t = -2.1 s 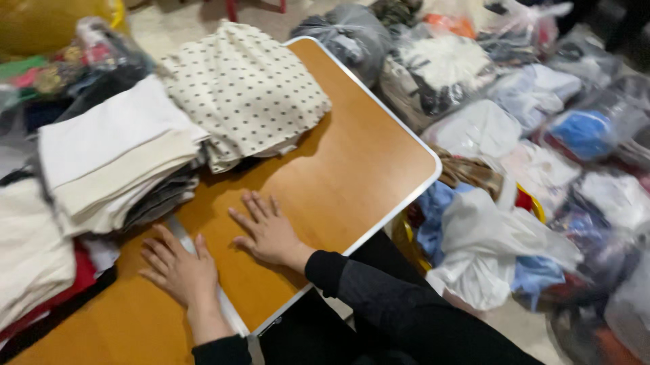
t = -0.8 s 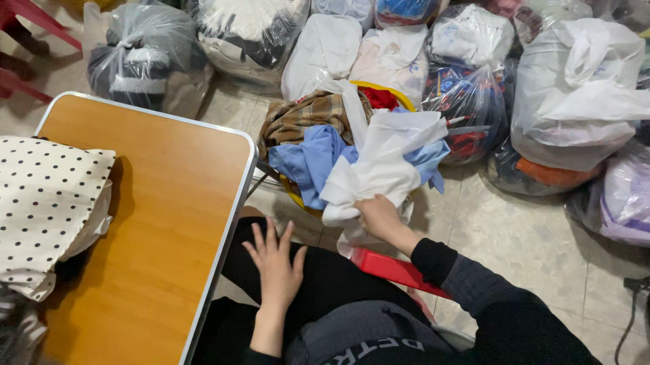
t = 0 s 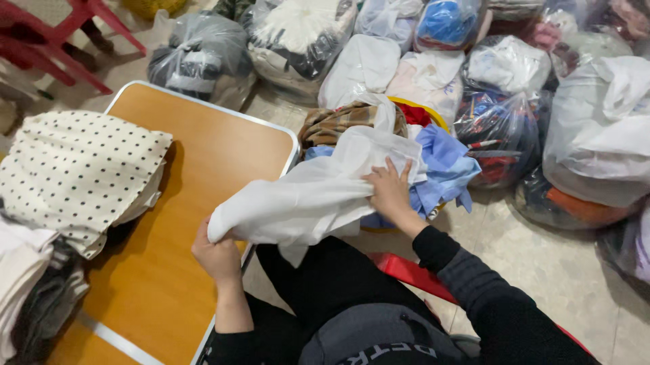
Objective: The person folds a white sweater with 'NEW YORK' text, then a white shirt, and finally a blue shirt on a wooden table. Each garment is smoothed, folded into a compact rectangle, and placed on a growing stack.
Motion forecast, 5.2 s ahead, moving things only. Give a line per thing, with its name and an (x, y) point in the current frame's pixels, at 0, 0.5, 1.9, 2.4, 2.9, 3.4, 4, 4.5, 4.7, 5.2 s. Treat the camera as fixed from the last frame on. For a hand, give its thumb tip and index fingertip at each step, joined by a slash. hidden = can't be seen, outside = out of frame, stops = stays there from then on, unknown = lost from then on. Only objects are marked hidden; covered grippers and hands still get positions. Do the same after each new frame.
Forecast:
sheer white long-sleeved shirt: (315, 195) (209, 188) (153, 248) (158, 250) (158, 255) (153, 271) (175, 280) (195, 277) (184, 260) (88, 307)
left hand: (222, 226)/(222, 214) (130, 250)/(129, 246) (135, 300)/(142, 301) (145, 297)/(141, 299) (189, 298)/(148, 294) (201, 319)/(200, 298) (212, 351)/(194, 319) (225, 316)/(221, 305) (218, 322)/(215, 308) (103, 320)/(92, 307)
right hand: (369, 199)/(362, 177) (278, 131)/(276, 99) (223, 95)/(217, 46) (284, 239)/(257, 235) (282, 236)/(265, 231) (275, 291)/(260, 262) (264, 261)/(255, 251) (185, 265)/(175, 243) (153, 280)/(144, 251) (117, 212)/(99, 194)

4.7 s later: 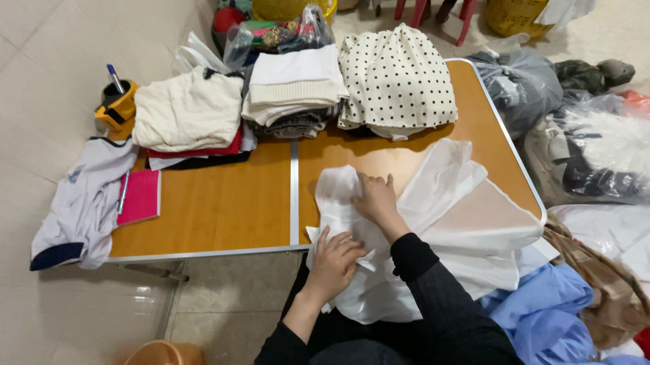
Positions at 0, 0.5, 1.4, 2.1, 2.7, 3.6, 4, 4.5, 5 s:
sheer white long-sleeved shirt: (421, 218) (393, 192) (343, 228) (363, 224) (373, 210) (413, 196) (419, 216) (409, 220) (410, 210)
left hand: (354, 263)/(363, 254) (316, 185)/(322, 172) (276, 220)/(275, 218) (280, 199)/(284, 197) (320, 207)/(313, 198) (384, 209)/(372, 191) (339, 220)/(351, 214) (346, 198)/(338, 182) (362, 250)/(364, 239)
right hand: (348, 193)/(360, 172) (410, 147)/(420, 129) (420, 209)/(422, 197) (460, 197)/(470, 185) (388, 210)/(398, 188) (415, 269)/(415, 241) (445, 272)/(438, 254) (423, 278)/(434, 256) (441, 256)/(452, 236)

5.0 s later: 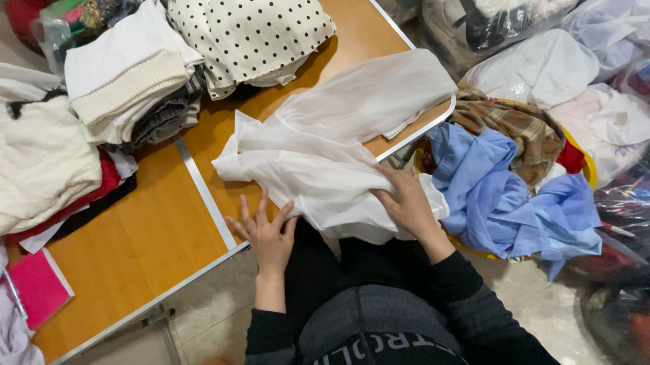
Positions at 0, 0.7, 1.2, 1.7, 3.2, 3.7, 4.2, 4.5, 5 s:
sheer white long-sleeved shirt: (325, 157) (304, 172) (292, 179) (285, 195) (299, 191) (304, 209) (299, 155) (318, 158) (321, 155)
left hand: (297, 219)/(294, 208) (216, 193)/(220, 192) (276, 241)/(284, 223) (202, 279)/(204, 265) (283, 204)/(283, 197) (248, 222)/(203, 205) (184, 178)/(152, 168) (186, 197)/(175, 185) (232, 223)/(226, 220)
right hand: (372, 191)/(375, 167) (377, 199)/(375, 194) (334, 264)/(328, 239) (398, 228)/(383, 209) (481, 132)/(491, 125) (365, 192)/(376, 150) (357, 61)/(360, 36) (341, 156)/(345, 127) (352, 219)/(346, 196)

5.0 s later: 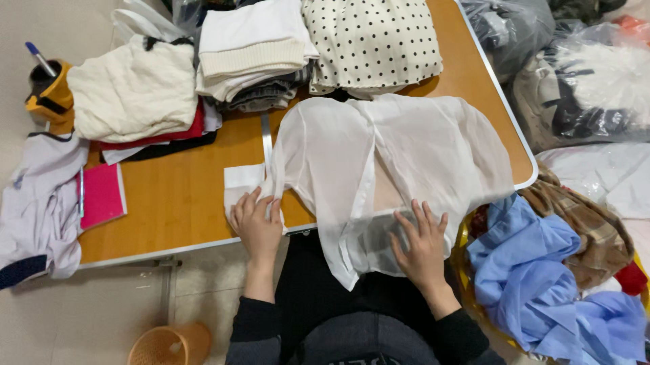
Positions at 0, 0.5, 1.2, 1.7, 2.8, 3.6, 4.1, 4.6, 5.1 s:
sheer white long-sleeved shirt: (381, 167) (364, 170) (383, 172) (394, 184) (349, 160) (413, 190) (406, 193) (392, 196) (419, 189)
left hand: (277, 202)/(272, 198) (241, 207)/(217, 199) (185, 228)/(185, 235) (283, 237)/(283, 232) (226, 231)/(228, 225) (337, 246)/(333, 242) (343, 198)/(343, 187) (338, 182)/(345, 178) (370, 230)/(366, 223)
right hand: (389, 237)/(393, 213) (366, 210)/(364, 201) (448, 198)/(441, 185) (291, 235)/(280, 210) (414, 125)/(386, 114) (416, 144)/(414, 117) (415, 133)/(414, 127) (390, 166)/(408, 129) (398, 155)/(383, 121)

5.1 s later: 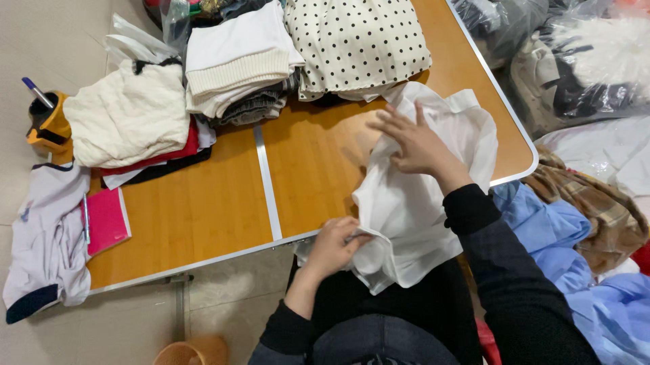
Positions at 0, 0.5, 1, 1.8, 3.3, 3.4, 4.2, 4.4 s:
sheer white long-sleeved shirt: (416, 193) (409, 195) (400, 188) (403, 180) (405, 181) (407, 181) (401, 188) (382, 190)
left hand: (369, 238)/(365, 231) (357, 230)/(357, 221) (371, 201)/(377, 192) (278, 209)/(274, 203) (280, 251)/(274, 238) (280, 252)/(278, 238) (274, 289)/(265, 242) (243, 281)/(234, 243)
right hand: (394, 158)/(376, 125) (385, 120)/(383, 113) (374, 96)/(408, 85) (415, 140)/(442, 110) (317, 302)/(305, 297) (310, 295)/(298, 290) (314, 249)/(311, 222) (393, 146)/(390, 126)

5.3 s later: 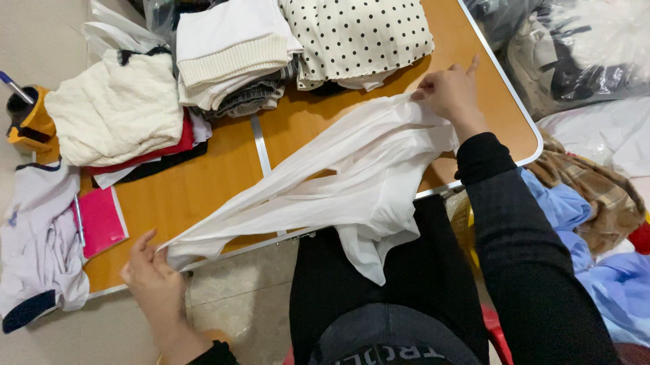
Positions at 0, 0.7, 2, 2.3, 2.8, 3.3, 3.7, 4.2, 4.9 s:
sheer white long-sleeved shirt: (366, 172) (350, 175) (378, 147) (362, 155) (366, 152) (369, 145) (366, 141) (369, 149) (364, 153)
left hand: (160, 253)/(157, 238) (145, 244)/(151, 233) (183, 181)/(182, 175) (247, 172)/(241, 159) (227, 189)/(224, 174) (232, 197)/(225, 184) (185, 164)/(188, 168) (195, 202)/(200, 179) (262, 170)/(249, 155)
right hand: (413, 97)/(422, 91) (396, 123)/(397, 120) (413, 79)/(420, 63) (364, 131)/(368, 117) (341, 177)/(344, 155) (349, 167)/(354, 165) (355, 162)/(362, 159) (328, 152)/(329, 144) (324, 189)/(321, 134)

